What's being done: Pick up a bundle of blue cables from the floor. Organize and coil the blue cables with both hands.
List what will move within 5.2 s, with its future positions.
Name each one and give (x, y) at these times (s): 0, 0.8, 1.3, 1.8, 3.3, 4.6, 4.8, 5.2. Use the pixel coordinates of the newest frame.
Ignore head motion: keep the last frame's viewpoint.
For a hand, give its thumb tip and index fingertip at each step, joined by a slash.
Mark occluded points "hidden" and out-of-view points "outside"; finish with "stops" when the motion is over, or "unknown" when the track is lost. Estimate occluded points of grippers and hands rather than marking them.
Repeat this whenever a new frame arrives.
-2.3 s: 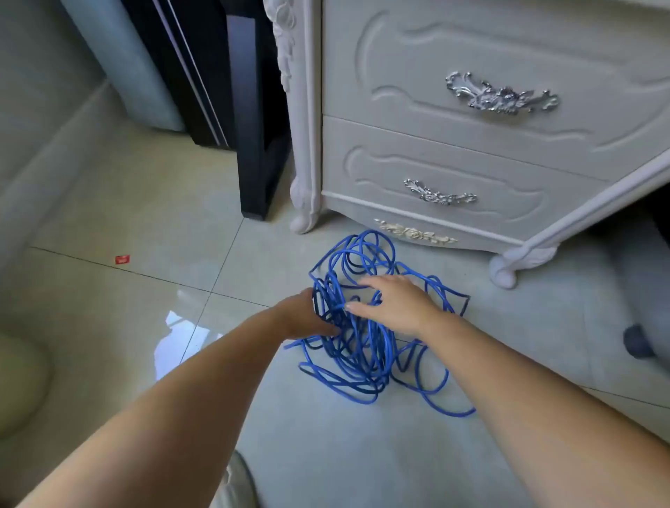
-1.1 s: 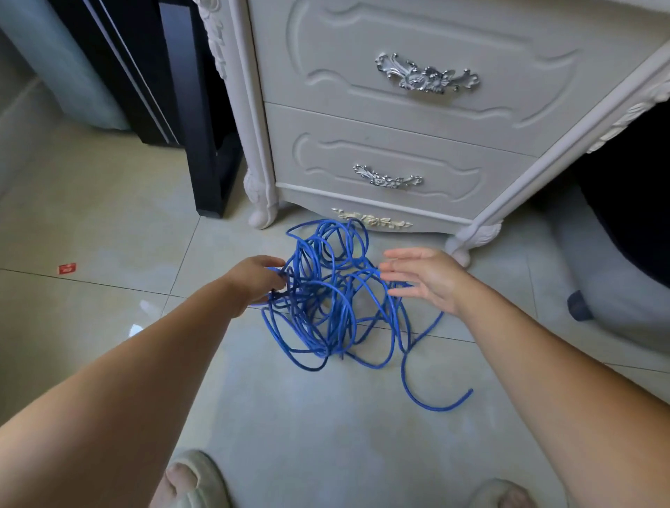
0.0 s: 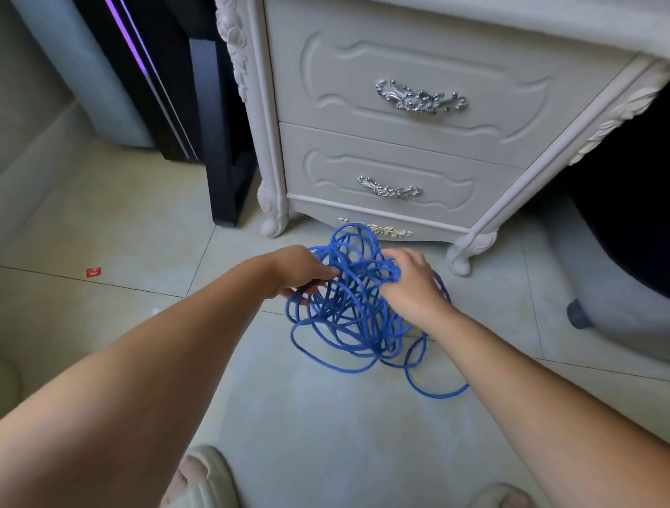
blue network cable bundle: (353, 304) (457, 315) (437, 297) (431, 293) (407, 270) (461, 367) (474, 395) (457, 388)
left hand: (341, 270)/(329, 281) (364, 257)/(387, 263) (361, 251)/(368, 261) (381, 276)/(382, 268) (372, 232)/(368, 219) (425, 100)/(454, 136) (410, 121)/(458, 146) (380, 95)/(408, 107)
right hand: (383, 289)/(377, 251) (547, 266)/(546, 268) (559, 257)/(562, 246) (575, 248)/(580, 234) (460, 189)/(469, 200) (531, 183)/(508, 190) (542, 181)/(515, 186) (452, 262)/(447, 204)

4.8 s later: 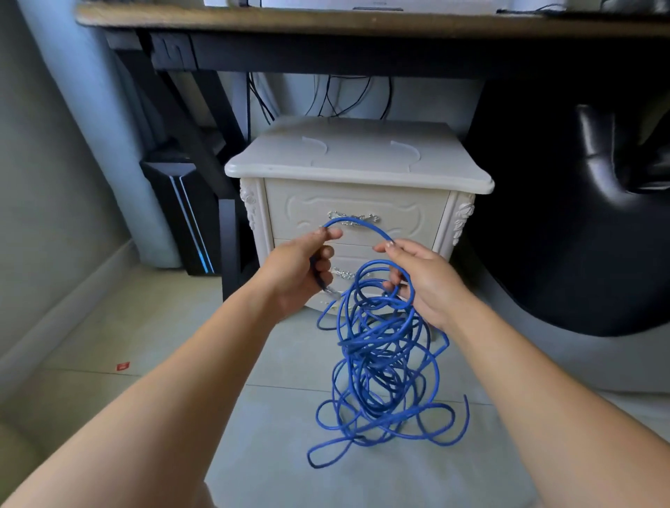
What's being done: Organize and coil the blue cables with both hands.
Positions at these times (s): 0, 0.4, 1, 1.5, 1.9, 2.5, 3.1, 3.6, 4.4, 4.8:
blue network cable bundle: (379, 356) (370, 353) (373, 344) (381, 338) (369, 328) (367, 330) (381, 331) (368, 338) (355, 350) (369, 343)
left hand: (324, 228)/(342, 235) (313, 220)/(320, 224) (342, 271)/(350, 285) (382, 278)/(384, 292) (370, 273)/(376, 279) (361, 275)/(362, 279) (342, 270)/(348, 280) (358, 269)/(365, 269) (367, 266)/(364, 262) (350, 272)/(347, 270)
right hand: (385, 246)/(373, 249) (355, 286)/(347, 260) (392, 240)/(387, 245) (401, 232)/(396, 237) (399, 264)/(393, 267) (384, 280)/(392, 245) (406, 273)/(394, 256) (396, 264)/(390, 246) (386, 278)/(371, 267) (428, 231)/(421, 224)

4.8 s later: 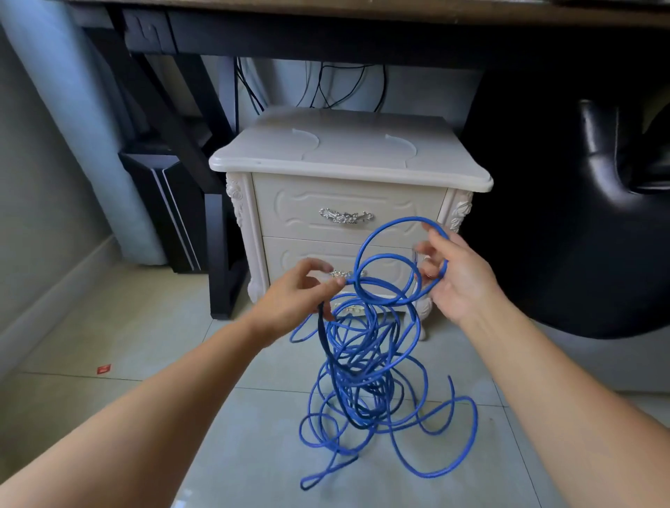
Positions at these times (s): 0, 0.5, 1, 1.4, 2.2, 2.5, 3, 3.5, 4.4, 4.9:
blue network cable bundle: (363, 351) (353, 356) (346, 364) (333, 372) (328, 381) (332, 375) (344, 387) (349, 386) (336, 381) (342, 385)
left hand: (343, 275)/(339, 273) (336, 240)/(345, 249) (363, 271)/(359, 287) (340, 254)/(335, 279) (329, 262)/(325, 283) (323, 257)/(327, 271) (331, 231)/(337, 245) (352, 272)/(351, 273) (304, 238)/(290, 258) (320, 256)/(318, 276)
right hand: (426, 232)/(419, 225) (391, 258)/(387, 246) (397, 217)/(399, 250) (379, 242)/(366, 262) (360, 302)/(353, 312) (349, 298)/(351, 316) (375, 250)/(379, 267) (399, 233)/(396, 253) (393, 296)/(380, 301) (369, 330)/(359, 328)

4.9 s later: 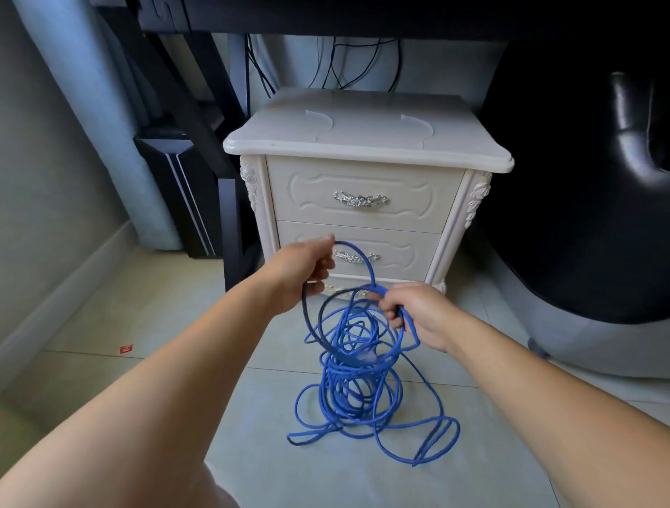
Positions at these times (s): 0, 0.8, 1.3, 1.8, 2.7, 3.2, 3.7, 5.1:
blue network cable bundle: (358, 364) (359, 364) (354, 373) (369, 380) (370, 391) (370, 380) (369, 371) (363, 375)
left hand: (336, 239)/(334, 258) (337, 243)/(344, 254) (343, 233)/(360, 247) (362, 207)/(371, 233) (396, 212)/(393, 245) (353, 222)/(360, 237) (374, 223)/(376, 248) (339, 198)/(350, 221)
right hand: (384, 312)/(374, 310) (427, 269)/(422, 256) (396, 238)/(385, 245) (407, 210)/(395, 224) (391, 227)/(388, 194) (404, 233)/(393, 248) (381, 218)/(377, 227) (404, 216)/(395, 223)

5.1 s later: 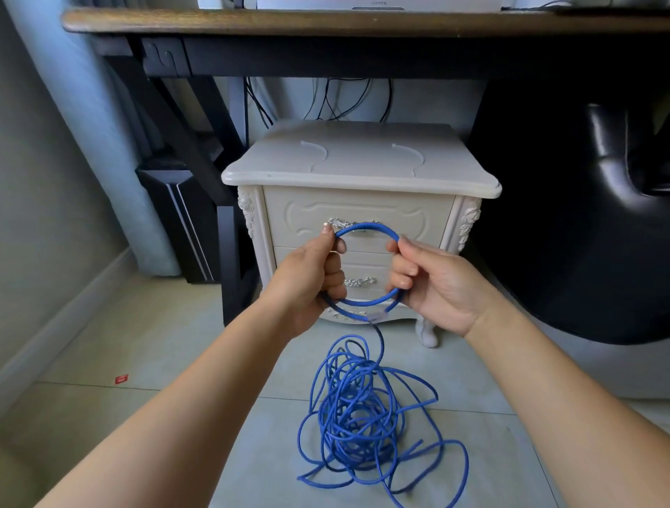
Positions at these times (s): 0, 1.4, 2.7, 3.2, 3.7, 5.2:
blue network cable bundle: (358, 406) (357, 411) (363, 414) (362, 414) (367, 418) (374, 420)
left hand: (332, 229)/(343, 251) (324, 230)/(332, 253) (356, 237)/(353, 262) (334, 245)/(342, 258) (361, 245)/(370, 281) (328, 231)/(336, 260)
right hand: (395, 245)/(387, 252) (371, 268)/(362, 262) (367, 244)/(368, 241) (386, 237)/(386, 269) (360, 245)/(365, 280) (384, 230)/(381, 258)

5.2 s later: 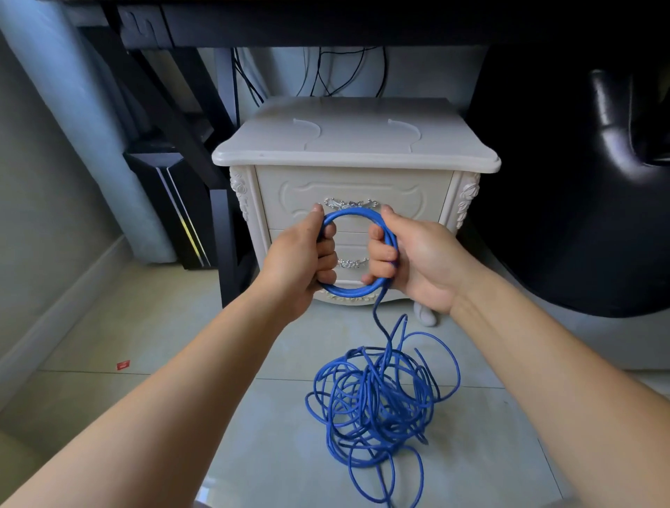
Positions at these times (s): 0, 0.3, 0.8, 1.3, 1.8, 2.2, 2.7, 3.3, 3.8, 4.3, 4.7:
blue network cable bundle: (374, 396) (373, 401) (368, 399) (373, 404) (367, 395) (353, 371) (346, 340) (339, 352) (329, 354) (335, 344) (344, 329)
left hand: (322, 209)/(331, 237) (353, 226)/(360, 253) (325, 214)/(333, 239) (382, 356)/(381, 362) (369, 357)/(374, 341) (348, 332)/(349, 316) (351, 291)/(353, 283) (341, 283)/(342, 279) (330, 330)/(352, 282) (312, 282)/(304, 266) (343, 256)/(323, 281)
right hand: (381, 205)/(378, 234) (372, 221)/(371, 252) (370, 252)/(366, 264) (406, 229)/(406, 241) (457, 218)/(456, 230) (459, 227)/(459, 247) (435, 223)/(435, 247) (457, 197)/(445, 220) (434, 216)/(429, 238) (446, 201)/(440, 220) (455, 183)/(450, 201)

